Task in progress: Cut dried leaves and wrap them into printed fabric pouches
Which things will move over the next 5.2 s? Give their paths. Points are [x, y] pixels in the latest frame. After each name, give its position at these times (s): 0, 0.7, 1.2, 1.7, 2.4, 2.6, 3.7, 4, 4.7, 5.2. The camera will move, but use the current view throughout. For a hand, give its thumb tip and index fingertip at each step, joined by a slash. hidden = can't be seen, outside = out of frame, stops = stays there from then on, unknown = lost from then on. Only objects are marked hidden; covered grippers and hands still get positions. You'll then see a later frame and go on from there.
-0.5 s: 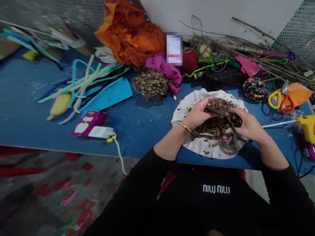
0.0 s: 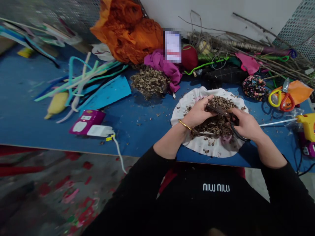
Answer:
left hand: [219, 114]/[219, 99] [218, 110]/[216, 108] [219, 113]/[219, 111] [218, 112]/[219, 109] [218, 110]/[218, 98] [217, 110]/[215, 100] [218, 112]/[215, 107] [218, 112]/[216, 106] [216, 110]/[214, 104] [215, 108]/[212, 100]

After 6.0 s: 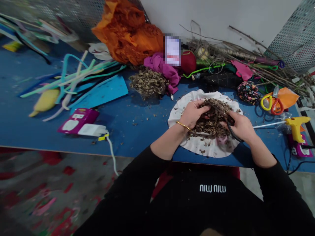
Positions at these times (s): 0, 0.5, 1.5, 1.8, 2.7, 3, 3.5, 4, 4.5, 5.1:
left hand: [213, 109]/[212, 106] [213, 112]/[212, 110] [212, 116]/[213, 115] [213, 115]/[213, 114] [211, 114]/[211, 112] [212, 114]/[211, 112] [212, 113]/[211, 111] [212, 113]/[212, 110] [210, 106]/[208, 104] [212, 111]/[212, 109]
right hand: [220, 122]/[225, 120] [225, 123]/[223, 120] [224, 123]/[223, 119] [225, 124]/[223, 118] stops

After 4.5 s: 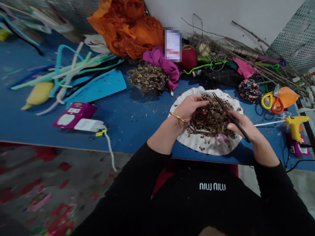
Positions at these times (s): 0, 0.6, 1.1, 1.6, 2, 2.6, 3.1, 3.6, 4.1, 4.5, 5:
black-handled scissors: [229, 114] [224, 116] [223, 116] [222, 118] [222, 118] [225, 114] [225, 115] [224, 117] stops
left hand: [211, 104]/[209, 101] [213, 109]/[213, 106] [211, 109]/[212, 107] [212, 112]/[212, 109] [213, 114]/[213, 112] [209, 107]/[210, 100] [209, 105]/[208, 98] [210, 109]/[209, 103] [212, 111]/[210, 106] [210, 111]/[209, 107] [210, 112]/[208, 108]
right hand: [224, 125]/[223, 116] [216, 127]/[224, 113] [218, 122]/[224, 119] stops

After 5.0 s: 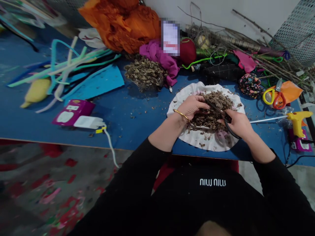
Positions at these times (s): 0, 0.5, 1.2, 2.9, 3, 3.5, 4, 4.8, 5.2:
left hand: [210, 108]/[208, 104] [211, 108]/[210, 105] [208, 97]/[206, 93] [213, 108]/[207, 103] [212, 107]/[207, 103] [211, 108]/[208, 104] [208, 101]/[207, 97] [208, 102]/[207, 97] [211, 105]/[208, 99]
right hand: [218, 118]/[223, 118] [217, 118]/[223, 110] [219, 117]/[224, 108] [222, 118]/[223, 113] [223, 119]/[223, 114] [218, 118]/[223, 114] [218, 117]/[225, 109] [217, 117]/[226, 119] [216, 118]/[224, 115]

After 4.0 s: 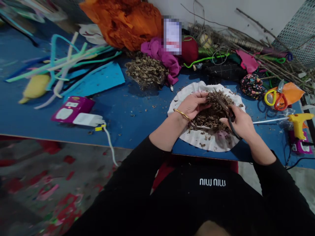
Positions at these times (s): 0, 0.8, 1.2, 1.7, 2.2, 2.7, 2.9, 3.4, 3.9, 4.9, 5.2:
black-handled scissors: [227, 111] [224, 113] [223, 114] [225, 111] [223, 108] [226, 109] [231, 108] [242, 103] [248, 99] [233, 100] [233, 102]
pile of chopped dried leaves: [213, 111] [213, 111] [212, 111] [212, 113] [214, 115] [214, 115] [214, 115] [213, 114] [218, 115] [210, 115] [210, 115]
left hand: [210, 101]/[209, 96] [210, 102]/[208, 97] [213, 105]/[209, 99] [209, 102]/[209, 96] [217, 103]/[215, 92] [206, 95]/[208, 95] [202, 96]/[206, 95] [228, 124]/[228, 110] [217, 109]/[219, 109] [202, 82]/[202, 84] [199, 96]/[197, 100]
right hand: [219, 118]/[226, 109] [218, 118]/[227, 120] [217, 118]/[225, 116] [219, 117]/[226, 112] [221, 118]/[229, 103] [226, 121]/[232, 98] [227, 119]/[234, 99] [242, 110]/[236, 104] [249, 99]/[241, 101] [229, 109]/[234, 102] [229, 111]/[238, 100]

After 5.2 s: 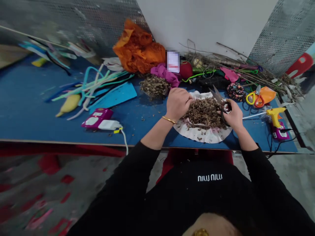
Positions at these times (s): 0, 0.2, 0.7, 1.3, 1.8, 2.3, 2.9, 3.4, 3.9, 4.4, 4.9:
black-handled scissors: [221, 103] [215, 105] [208, 107] stops
crumpled orange fabric: [138, 50] [138, 50] [138, 50] [138, 50] [138, 50] [138, 50] [138, 50] [136, 41] [116, 33] [113, 56] [102, 52]
left hand: [194, 99]/[193, 102] [191, 95]/[190, 99] [198, 102]/[198, 104] [208, 106]/[208, 110] [177, 109]/[178, 114] [165, 153]/[158, 159] [161, 74]/[155, 76] [160, 59]/[135, 39] [93, 30]/[93, 28] [116, 58]/[103, 41] [135, 50]/[140, 51]
right hand: [219, 109]/[225, 100] [215, 113]/[219, 102] [210, 110]/[208, 104] [213, 112]/[213, 114] [213, 106]/[210, 107] [210, 105]/[212, 107] [213, 103]/[215, 105] [214, 105]/[216, 106] stops

